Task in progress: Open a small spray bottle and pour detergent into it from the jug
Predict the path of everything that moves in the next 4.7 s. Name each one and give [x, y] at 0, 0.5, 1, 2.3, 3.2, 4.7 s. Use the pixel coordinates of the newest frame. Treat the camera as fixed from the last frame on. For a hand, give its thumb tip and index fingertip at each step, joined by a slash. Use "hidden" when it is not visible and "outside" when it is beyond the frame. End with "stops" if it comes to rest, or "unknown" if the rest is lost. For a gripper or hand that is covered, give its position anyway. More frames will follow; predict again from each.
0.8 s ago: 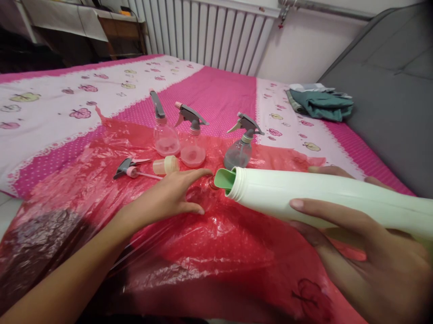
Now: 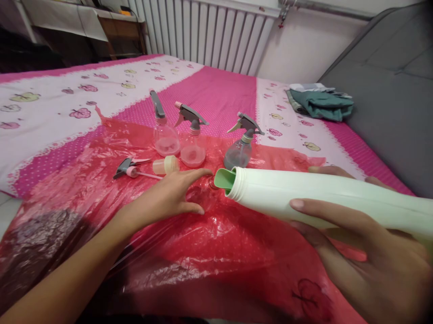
pale green detergent jug: [338, 203] [338, 204] [338, 203] [327, 201] [330, 203] [329, 204]
left hand: [201, 209]/[211, 174] [202, 208]/[212, 174] [202, 208]/[211, 174] [211, 205]/[215, 170] [197, 210]/[209, 177] [202, 220]/[208, 184]
right hand: [302, 220]/[290, 206] [303, 220]/[293, 205] [300, 220]/[291, 205] [313, 205]/[329, 189] [306, 210]/[312, 194] [289, 214]/[300, 194]

